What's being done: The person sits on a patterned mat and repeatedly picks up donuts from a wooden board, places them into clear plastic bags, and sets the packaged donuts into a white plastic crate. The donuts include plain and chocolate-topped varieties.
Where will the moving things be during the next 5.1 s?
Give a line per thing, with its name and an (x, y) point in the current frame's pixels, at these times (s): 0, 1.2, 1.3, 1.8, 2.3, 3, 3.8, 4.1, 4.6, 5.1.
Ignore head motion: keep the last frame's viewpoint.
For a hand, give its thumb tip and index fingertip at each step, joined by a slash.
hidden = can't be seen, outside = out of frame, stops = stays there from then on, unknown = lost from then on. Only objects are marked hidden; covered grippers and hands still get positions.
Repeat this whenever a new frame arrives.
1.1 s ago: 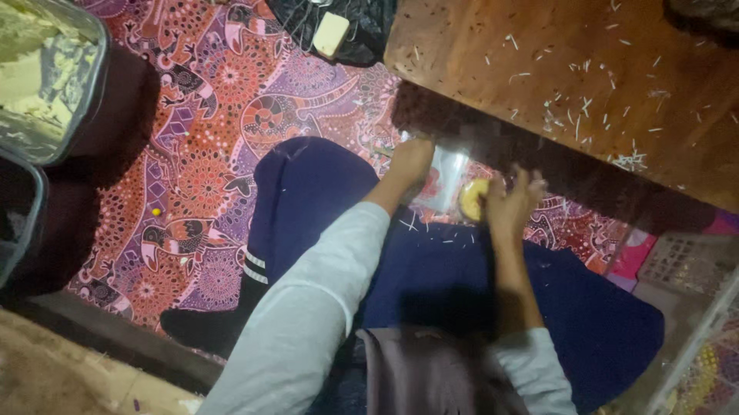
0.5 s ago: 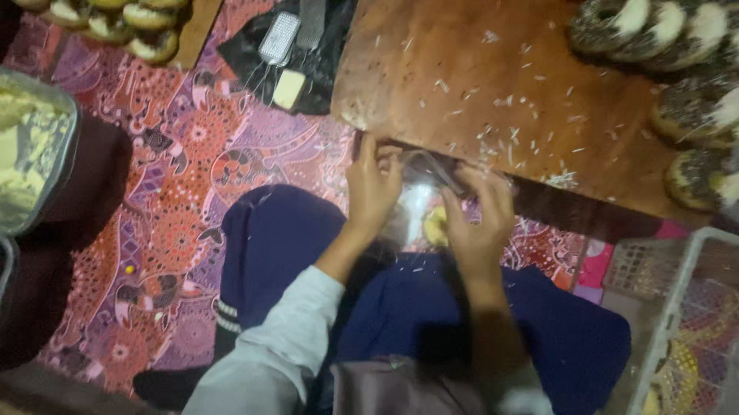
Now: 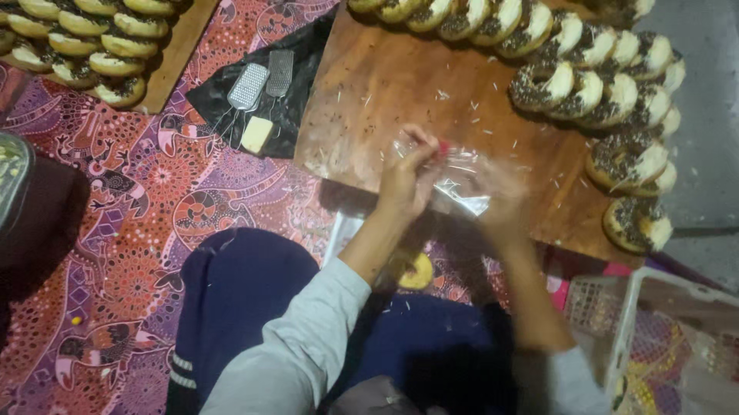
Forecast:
chocolate and cheese topped donut: (542, 88) (414, 165) (403, 173) (259, 325) (252, 333) (273, 274) (440, 238) (435, 245) (421, 263) (421, 263)
clear plastic bag with red logo: (448, 175) (426, 143) (427, 167) (292, 288) (298, 289) (290, 264) (441, 237) (436, 245) (421, 264) (421, 264)
clear plastic bag with red logo: hidden hidden hidden hidden hidden hidden (398, 226) (400, 226) (406, 222) (479, 195)
left hand: (432, 137)/(427, 132) (431, 217)/(422, 191) (435, 230)/(440, 206) (270, 270)/(280, 262) (256, 289)/(264, 278) (245, 269)/(254, 271) (390, 210)/(389, 191) (385, 206)/(388, 198) (392, 178)/(390, 162) (459, 147)/(457, 135)
right hand: (458, 177)/(468, 150) (424, 178)/(447, 140) (430, 181)/(440, 148) (296, 277)/(298, 263) (315, 235)/(310, 215) (327, 244)/(320, 253) (460, 230)/(470, 228) (417, 199)/(445, 187) (424, 217)/(431, 202) (453, 213)/(463, 184)

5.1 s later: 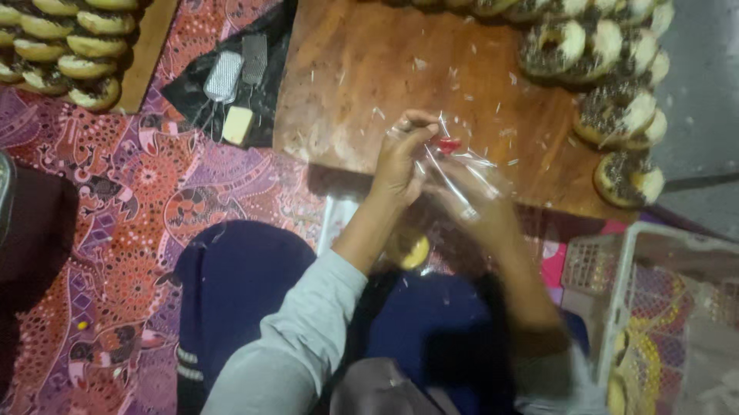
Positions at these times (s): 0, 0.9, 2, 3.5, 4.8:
chocolate and cheese topped donut: (551, 48) (408, 141) (227, 339) (214, 309) (262, 343)
clear plastic bag with red logo: (460, 171) (421, 138) (276, 289) (262, 278) (295, 311)
left hand: (436, 124)/(433, 112) (367, 128)/(390, 98) (231, 293)/(240, 290) (231, 273)/(239, 273) (273, 328)/(271, 336)
right hand: (434, 190)/(441, 160) (406, 173)/(443, 132) (316, 264)/(317, 261) (287, 246)/(282, 248) (414, 244)/(416, 241)

